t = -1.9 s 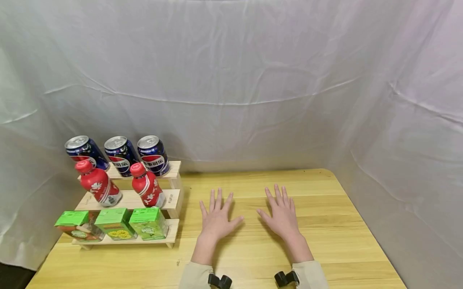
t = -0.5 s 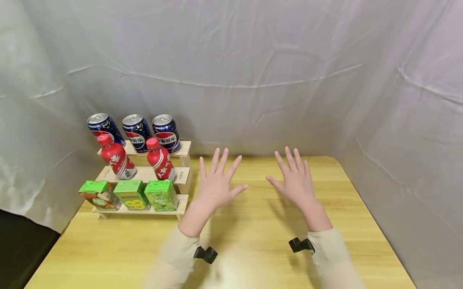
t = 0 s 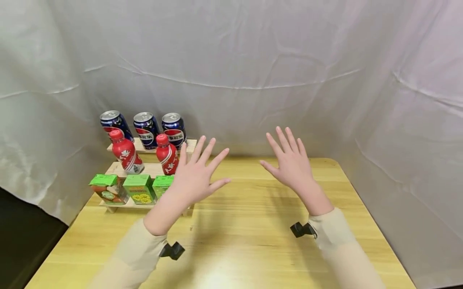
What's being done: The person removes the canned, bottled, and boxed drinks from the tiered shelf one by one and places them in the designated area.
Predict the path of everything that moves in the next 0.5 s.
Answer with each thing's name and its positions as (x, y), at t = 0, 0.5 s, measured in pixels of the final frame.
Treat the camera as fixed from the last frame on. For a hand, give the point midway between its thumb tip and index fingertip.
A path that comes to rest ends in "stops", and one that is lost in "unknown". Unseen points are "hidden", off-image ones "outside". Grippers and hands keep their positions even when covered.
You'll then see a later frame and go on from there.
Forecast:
left hand: (231, 165) (193, 160)
right hand: (265, 148) (241, 129)

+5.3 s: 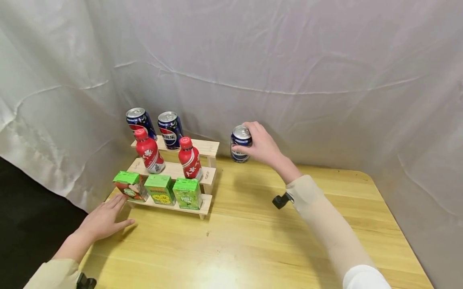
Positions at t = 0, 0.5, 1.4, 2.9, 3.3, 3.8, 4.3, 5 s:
blue Pepsi can: (241, 144) (271, 155) (318, 169) (348, 183) stops
right hand: (238, 138) (269, 150) (316, 165) (348, 175) (348, 175) (347, 175) (352, 171) (356, 158)

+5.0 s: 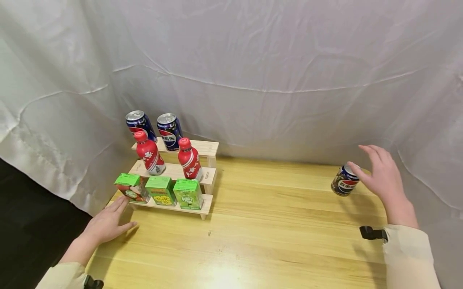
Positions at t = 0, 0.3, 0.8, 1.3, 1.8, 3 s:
right hand: (355, 154) (343, 146) (300, 129) (260, 123) (227, 119) (178, 117)

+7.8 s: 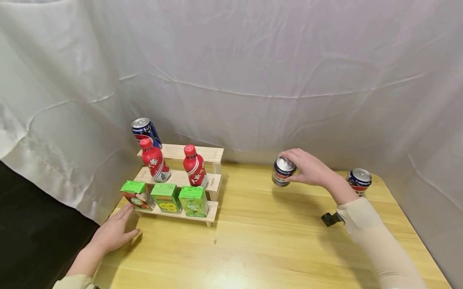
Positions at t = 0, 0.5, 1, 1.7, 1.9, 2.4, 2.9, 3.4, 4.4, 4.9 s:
blue Pepsi can: (284, 171) (300, 174) (313, 180) (321, 183) (320, 182) (318, 181) (317, 181) (318, 181) (318, 182) hidden
right hand: (284, 168) (302, 171) (315, 177) (322, 179) (322, 179) (320, 176) (318, 175) (316, 174) (288, 148) (257, 133)

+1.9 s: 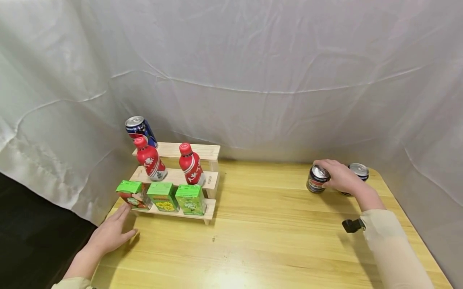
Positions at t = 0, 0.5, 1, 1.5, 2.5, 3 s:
right hand: (319, 174) (317, 172) (315, 170) (314, 169) (285, 145) (253, 130)

